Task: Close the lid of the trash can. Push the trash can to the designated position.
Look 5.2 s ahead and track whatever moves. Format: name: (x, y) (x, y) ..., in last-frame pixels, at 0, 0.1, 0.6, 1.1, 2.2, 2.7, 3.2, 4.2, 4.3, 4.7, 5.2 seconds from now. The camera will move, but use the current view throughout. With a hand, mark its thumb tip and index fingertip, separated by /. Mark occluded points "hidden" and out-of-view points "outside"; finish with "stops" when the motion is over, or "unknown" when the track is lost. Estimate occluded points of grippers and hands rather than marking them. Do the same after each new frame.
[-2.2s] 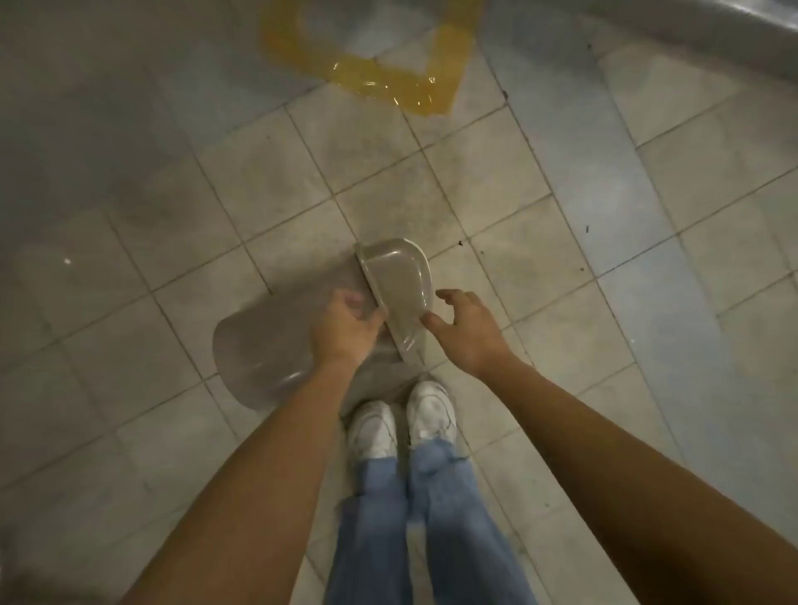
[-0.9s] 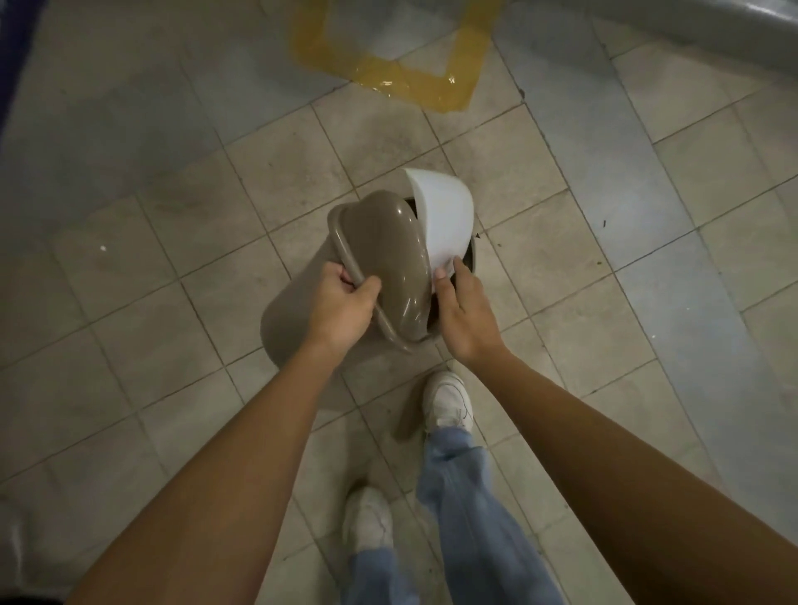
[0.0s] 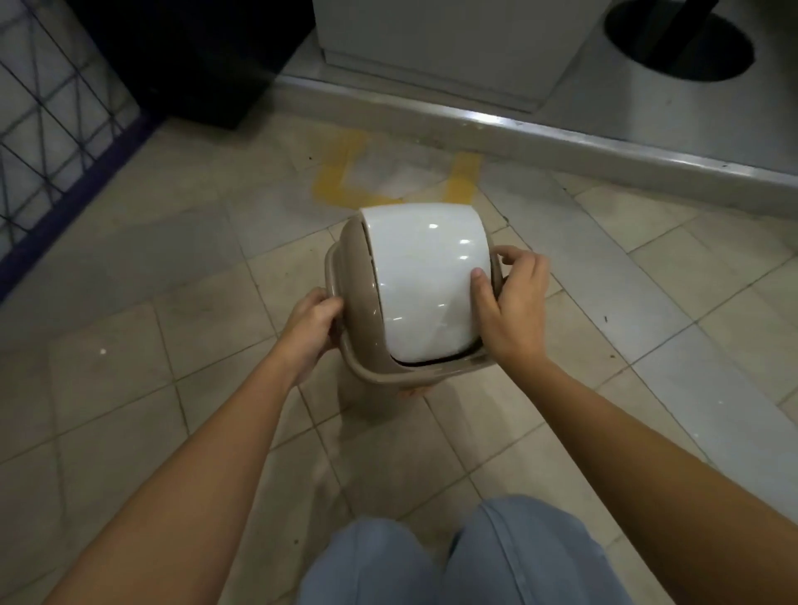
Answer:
beige trash can with white swing lid: (411, 299) (406, 300) (396, 313) (386, 294) (380, 205) (370, 170) (365, 153) (362, 133) (361, 134) (358, 146) (363, 136)
left hand: (339, 307)/(337, 310) (331, 304)/(328, 308) (313, 322)/(316, 310) (306, 294)/(307, 270) (304, 198)/(308, 189) (295, 161)/(296, 150) (293, 125)/(300, 140) (317, 105)/(303, 116) (315, 108)/(302, 116) (310, 123)/(298, 130) (315, 108)/(303, 115)
right hand: (474, 269)/(497, 252) (469, 272)/(493, 253) (476, 291)/(471, 281) (467, 280)/(462, 264) (448, 189)/(446, 172) (432, 156)/(430, 142) (396, 144)/(417, 133) (374, 157)/(414, 119) (373, 162)/(415, 121) (372, 178)/(416, 133) (380, 174)/(421, 124)

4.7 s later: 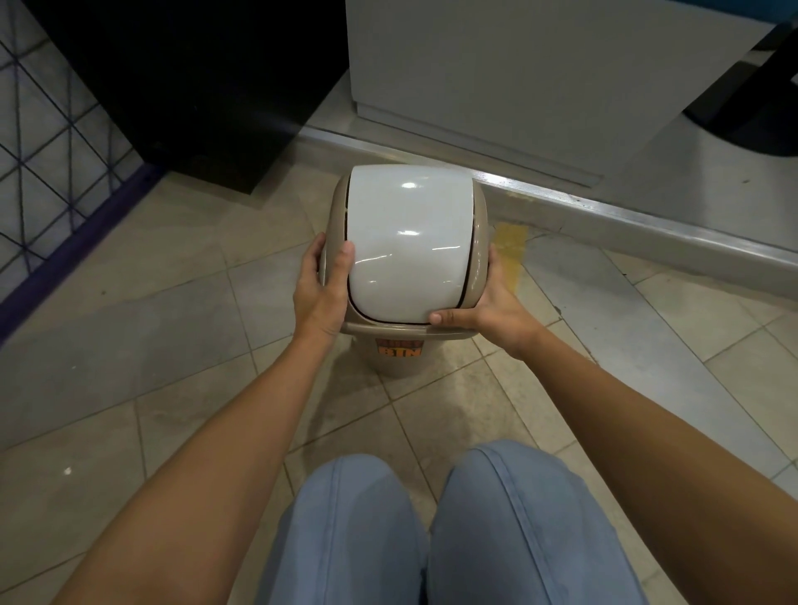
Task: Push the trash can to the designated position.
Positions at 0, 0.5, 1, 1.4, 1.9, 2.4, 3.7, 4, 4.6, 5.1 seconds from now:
beige trash can with white swing lid: (407, 266) (412, 249) (431, 221) (435, 203) (432, 199) (435, 177) (445, 151) (454, 145) (463, 136) (463, 136)
left hand: (349, 244)/(329, 234) (356, 222)/(337, 214) (383, 195)/(361, 189) (383, 175)/(367, 174) (358, 180)/(365, 189) (365, 151)/(372, 162) (407, 176)/(383, 132) (414, 164)/(393, 125) (420, 153)/(399, 117) (421, 154)/(402, 116)
right hand: (427, 325)/(478, 243) (433, 303)/(484, 229) (450, 273)/(499, 209) (451, 246)/(499, 193) (511, 189)/(491, 205) (505, 181)/(494, 187) (453, 194)/(501, 146) (459, 186)/(507, 144) (469, 177)/(519, 137) (470, 176)/(522, 139)

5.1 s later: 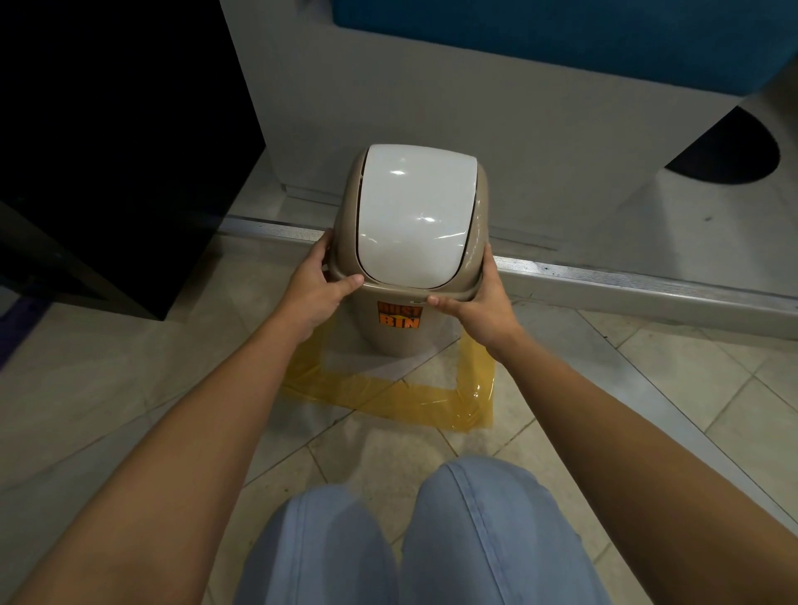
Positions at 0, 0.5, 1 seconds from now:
left hand: (362, 276)/(333, 229) (332, 263)/(329, 239) (325, 259)/(311, 241)
right hand: (426, 303)/(480, 242) (467, 293)/(481, 263) (473, 282)/(501, 255)

